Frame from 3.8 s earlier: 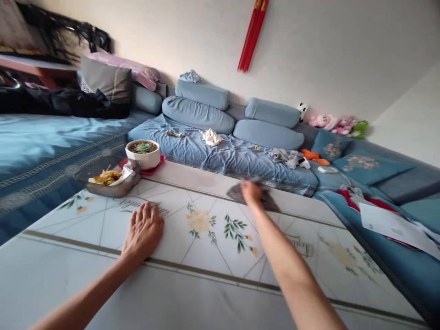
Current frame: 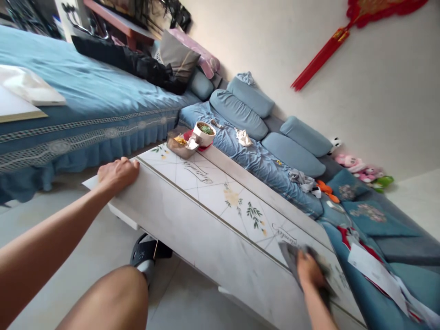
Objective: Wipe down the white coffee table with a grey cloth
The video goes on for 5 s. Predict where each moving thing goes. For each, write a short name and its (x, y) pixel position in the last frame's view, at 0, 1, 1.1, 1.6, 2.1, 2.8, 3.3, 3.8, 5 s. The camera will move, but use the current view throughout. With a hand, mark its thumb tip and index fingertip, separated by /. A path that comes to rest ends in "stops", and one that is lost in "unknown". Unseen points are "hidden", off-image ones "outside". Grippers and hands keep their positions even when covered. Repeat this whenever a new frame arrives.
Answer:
grey cleaning cloth: (304, 267) (291, 238) (239, 195) (272, 265) (260, 205) (330, 304) (184, 224) (327, 316) (193, 233)
right hand: (303, 245)/(297, 250) (289, 218)/(284, 229) (234, 185)/(234, 190) (265, 250)/(266, 261) (254, 190)/(252, 199) (325, 284)/(322, 292) (183, 208)/(186, 212) (320, 287)/(318, 289) (177, 222)/(178, 229)

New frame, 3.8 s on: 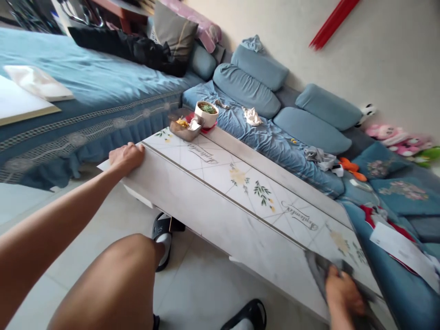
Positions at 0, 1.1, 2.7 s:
grey cleaning cloth: (338, 287) (199, 209) (300, 232)
right hand: (332, 261)/(331, 263) (183, 199)/(185, 206) (295, 214)/(295, 218)

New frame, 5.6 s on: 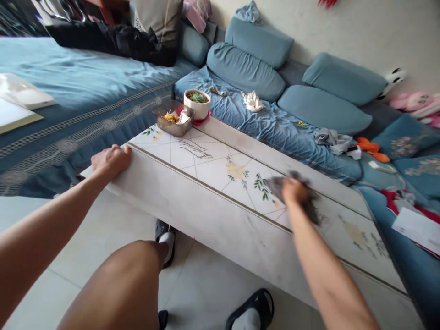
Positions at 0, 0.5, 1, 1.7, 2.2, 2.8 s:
grey cleaning cloth: hidden (270, 187) (293, 223) (333, 285) (292, 270) (188, 204)

